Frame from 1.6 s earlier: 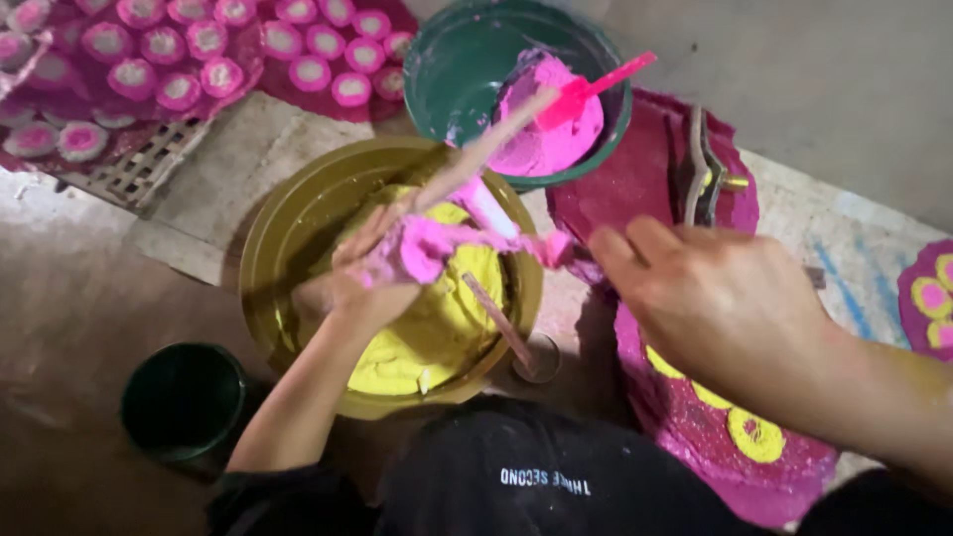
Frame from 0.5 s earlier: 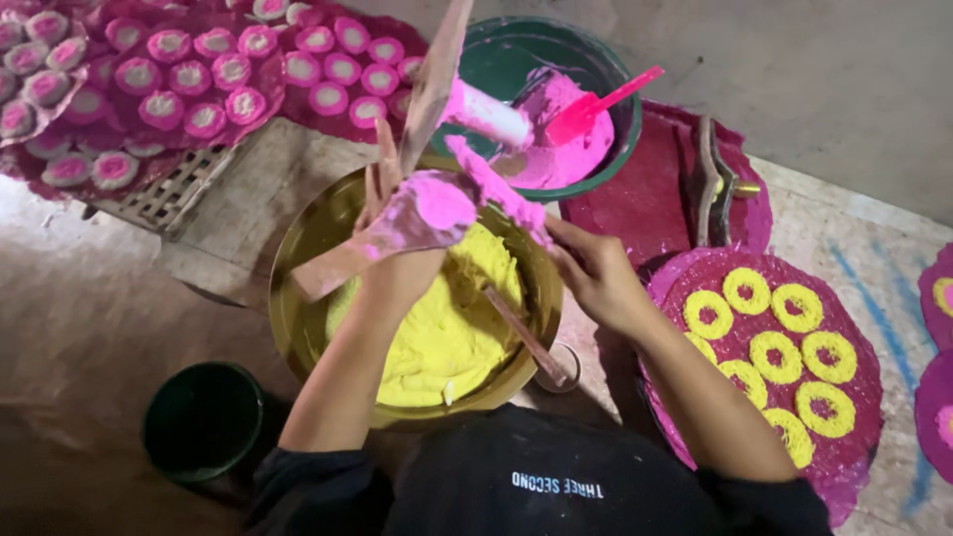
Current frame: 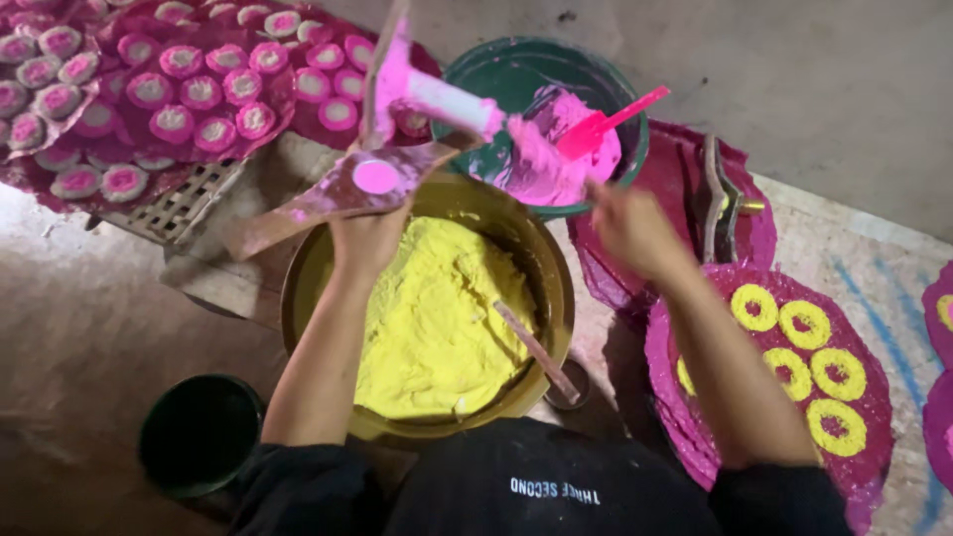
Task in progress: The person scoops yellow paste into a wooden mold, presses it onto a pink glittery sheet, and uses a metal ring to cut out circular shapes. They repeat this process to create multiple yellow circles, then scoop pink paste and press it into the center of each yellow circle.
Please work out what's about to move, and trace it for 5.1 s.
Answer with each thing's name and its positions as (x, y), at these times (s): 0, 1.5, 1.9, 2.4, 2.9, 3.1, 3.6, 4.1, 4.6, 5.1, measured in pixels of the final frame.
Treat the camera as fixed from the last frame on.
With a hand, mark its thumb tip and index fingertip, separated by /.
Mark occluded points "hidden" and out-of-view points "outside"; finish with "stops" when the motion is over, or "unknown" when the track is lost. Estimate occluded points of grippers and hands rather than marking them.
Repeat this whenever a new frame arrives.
wooden press with brass nozzle and pink-stained plunger: (384, 141) (862, 436) (823, 384) (771, 369) (827, 346) (805, 330) (784, 319) (830, 397) (818, 400) (881, 463)
wooden spatula coated in pink paste: (548, 161) (533, 187) stops
left hand: (407, 189)/(390, 169) (802, 330)/(879, 297) (733, 291)/(756, 274) (667, 266)/(696, 272) (739, 241)/(764, 238) (729, 220)/(752, 228) (715, 213)/(740, 223) (747, 282)/(766, 294) (754, 281)/(774, 294) (798, 335)/(815, 349)
right hand: (594, 209)/(584, 186) (940, 480)/(822, 489) (893, 417)/(826, 451) (821, 406)/(790, 459) (886, 378)/(817, 413) (846, 369)/(806, 404) (818, 352)/(787, 387) (873, 440)/(842, 485) (852, 437)/(817, 468) (924, 518)/outside

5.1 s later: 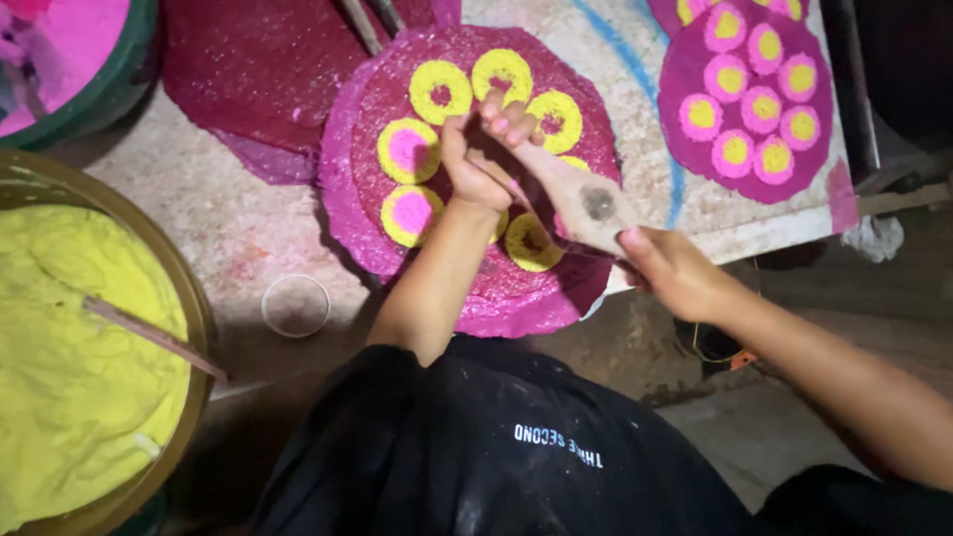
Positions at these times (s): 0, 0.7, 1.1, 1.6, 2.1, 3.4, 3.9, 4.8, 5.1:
wooden press with brass nozzle and pink-stained plunger: (584, 205) (617, 161) (600, 159) (571, 122) (540, 119) (553, 54) (530, 43) outside (493, 233)
left hand: (465, 111)/(483, 119) (502, 51)/(520, 60) (495, 56)/(511, 74) outside/(470, 21) (416, 19)/(444, 44) outside outside (487, 40)/outside (631, 229)/(632, 244)
right hand: (629, 234)/(627, 275) (673, 184)/(656, 235) (641, 181)/(642, 222) (621, 148)/(613, 201) (585, 137)/(593, 177) (600, 84)/(602, 126) (570, 61)/(580, 90) (631, 20)/(612, 38) (609, 284)/(610, 190)

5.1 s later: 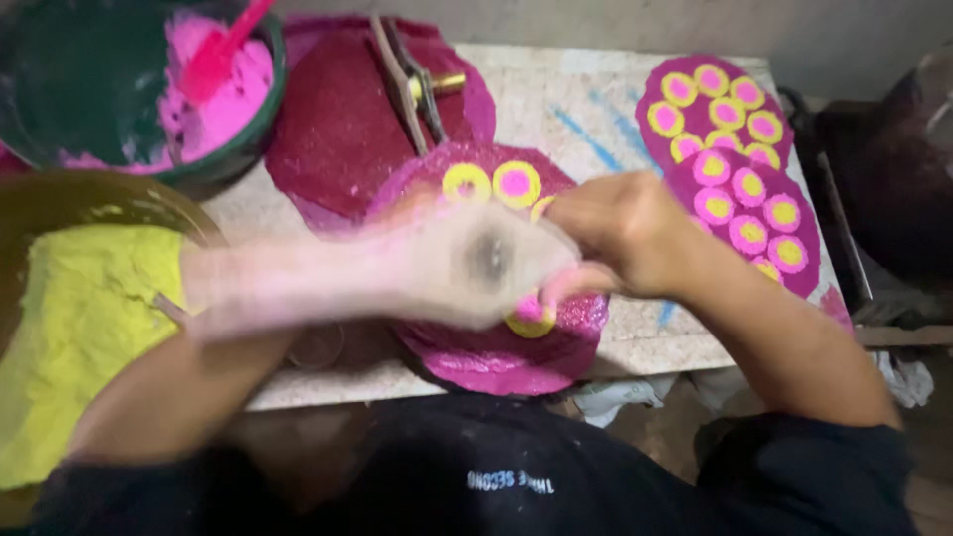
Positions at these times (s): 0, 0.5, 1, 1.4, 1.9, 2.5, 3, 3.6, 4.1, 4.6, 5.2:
wooden press with brass nozzle and pink-stained plunger: (469, 265) (330, 488) outside outside outside outside outside (181, 236) (195, 264) (187, 274) (187, 265)
wooden spatula coated in pink paste: (173, 146) (173, 146) (161, 121) (153, 103) (145, 61) (163, 81) (179, 98) (142, 244) (159, 283) (145, 300) (115, 296)
left hand: (556, 258)/(559, 272) (298, 476)/(307, 475) outside/(3, 361) outside/(1, 129) (49, 111)/(52, 112) (52, 109)/(59, 109) (37, 111)/(32, 113) (193, 272)/(204, 239) (209, 296)/(206, 263) (124, 276)/(136, 250) (217, 303)/(200, 274)
right hand: (553, 314)/(563, 246) (378, 485)/(369, 461) outside (154, 108)/(164, 112) (181, 45)/(188, 48) (252, 113)/(259, 117) (251, 79)/(252, 83) (183, 243)/(160, 229) (217, 287)/(179, 269) (200, 302)/(176, 282) (173, 292)/(141, 271)

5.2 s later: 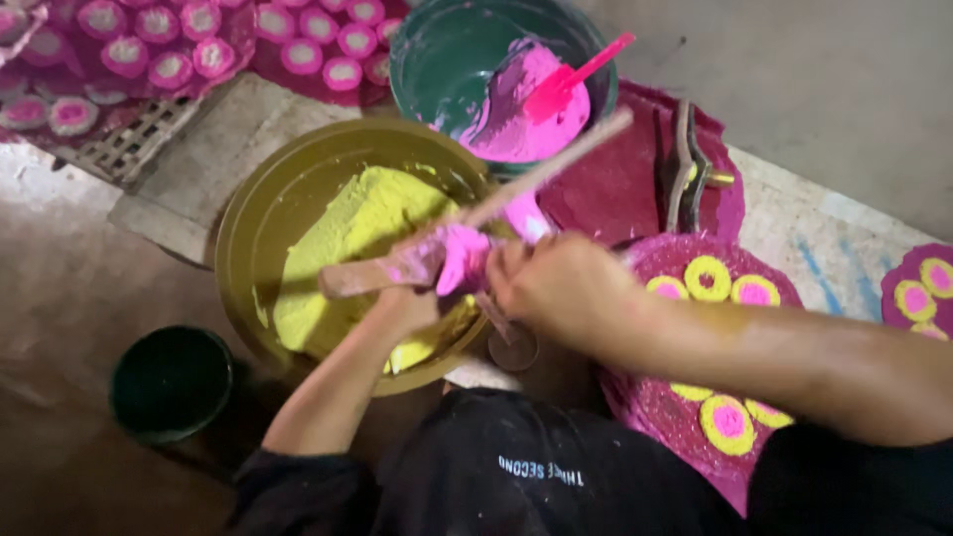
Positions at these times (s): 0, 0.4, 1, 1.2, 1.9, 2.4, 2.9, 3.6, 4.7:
wooden press with brass nozzle and pink-stained plunger: (469, 241) (402, 192) (397, 160) (392, 158) (505, 156) (571, 375) (757, 379) (833, 393) (709, 329)
wooden spatula coated in pink paste: (476, 261) (451, 186) (458, 221) (468, 214) (512, 165) (543, 130) stops
dark red mesh sheet with yellow paste circles: (715, 357) (715, 357) (715, 357) (715, 357) (715, 357) (715, 357) (715, 357) (670, 342) (726, 331)
round tray stacked with glittery pink sheets: (707, 362) (707, 362) (707, 362) (707, 362) (707, 362) (707, 362) (707, 362) (668, 352) (714, 354)
left hand: (473, 282)/(474, 252) (408, 227)/(391, 208) (416, 190)/(359, 138) (400, 187)/(375, 138) (474, 235)/(497, 236) (574, 387)/(583, 350) (696, 384)/(722, 356) (573, 373)/(551, 331) (640, 215)/(660, 225)
right hand: (529, 282)/(511, 253) (542, 253)/(506, 203) (500, 265)/(487, 235) (522, 256)/(504, 239) (579, 136)/(567, 47) (619, 420)/(626, 406) (791, 498)/(719, 415) (790, 477)/(790, 429) (743, 367)/(710, 388)

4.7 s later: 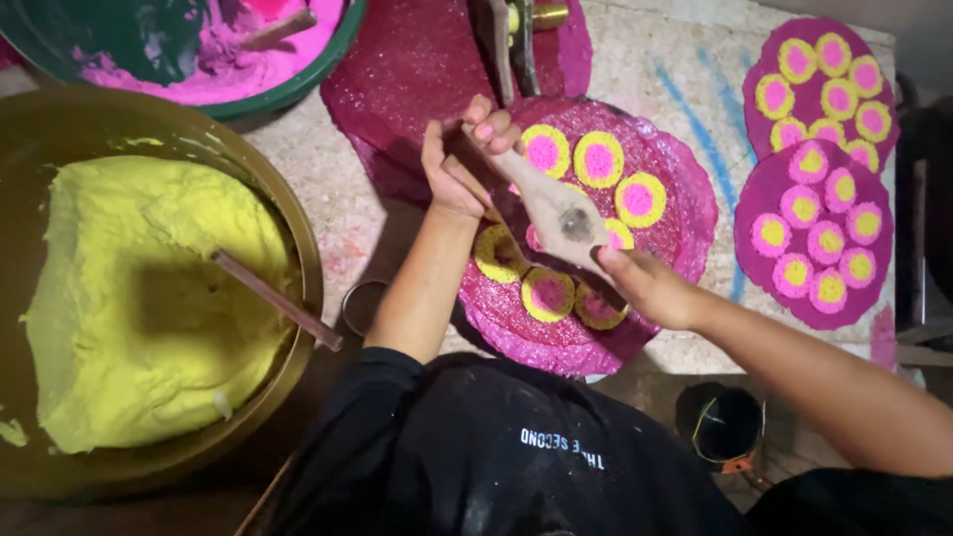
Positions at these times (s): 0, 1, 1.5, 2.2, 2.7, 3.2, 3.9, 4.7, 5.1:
wooden press with brass nozzle and pink-stained plunger: (558, 226) (450, 73) (357, 132) (357, 132) (357, 132) (357, 132) (357, 132) (357, 132) (415, 105)
dark red mesh sheet with yellow paste circles: (578, 223) (578, 223) (578, 223) (555, 223) (579, 229) (793, 293) (805, 286) stops
thin metal ring: (368, 308) (368, 308) (368, 308) (368, 308) (368, 308) (368, 308) (368, 308) (368, 308) (442, 305)
left hand: (444, 116)/(469, 122) (387, 272)/(394, 259) (432, 305)/(440, 297) (441, 191)/(437, 165) (490, 170)/(502, 141) (763, 202)/(778, 204) (568, 171)/(575, 147) (362, 300)/(344, 288) (418, 300)/(412, 285)
right hand: (603, 250)/(585, 270) (499, 88)/(445, 121) (367, 181)/(364, 168) (655, 232)/(672, 226) (691, 221)/(694, 221) (910, 343)/(910, 343) (795, 324)/(809, 316) (356, 179)/(358, 188) (446, 157)/(442, 129)

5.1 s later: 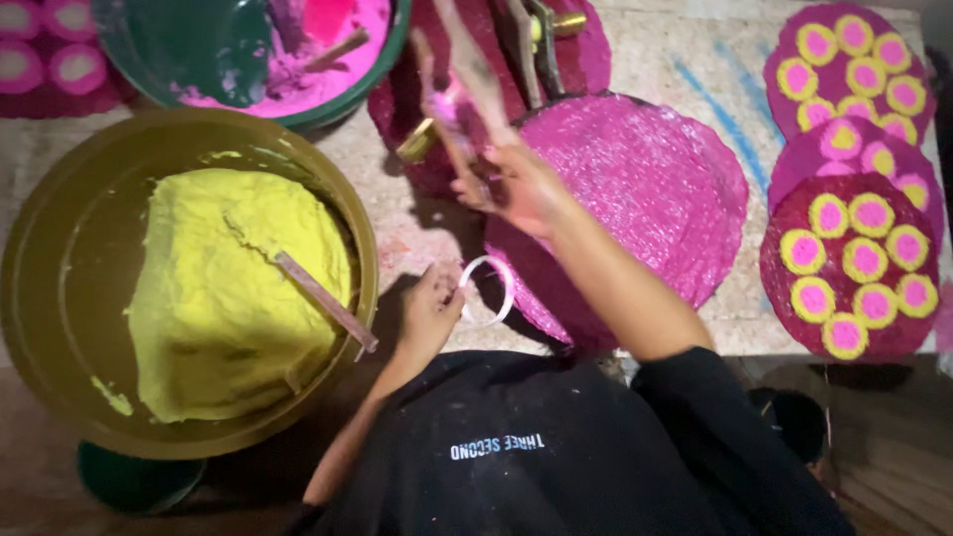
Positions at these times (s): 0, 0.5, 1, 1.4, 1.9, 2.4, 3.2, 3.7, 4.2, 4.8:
wooden press with brass nozzle and pink-stained plunger: (454, 104) (674, 196) (611, 232) (565, 211) (578, 207) (570, 223) (773, 182) (648, 183) (548, 157) (551, 145)
thin metal ring: (485, 290) (547, 245) (546, 248) (546, 248) (546, 248) (546, 248) (553, 221) (542, 189) stops
left hand: (462, 290)/(456, 275) (535, 223)/(521, 204) (503, 156)/(520, 142) (446, 148)/(462, 148) (469, 137)/(490, 141) (464, 160)/(482, 164) (551, 256)/(542, 169) (547, 125)/(560, 98) (418, 85)/(456, 108) (434, 65)/(469, 91)
right hand: (484, 148)/(478, 127) (684, 302)/(681, 233) (674, 245)/(638, 293) (615, 221)/(618, 276) (623, 224)/(636, 258) (614, 234)/(627, 276) (838, 237)/(734, 232) (705, 210)/(660, 243) (588, 163)/(606, 215) (589, 157)/(593, 177)

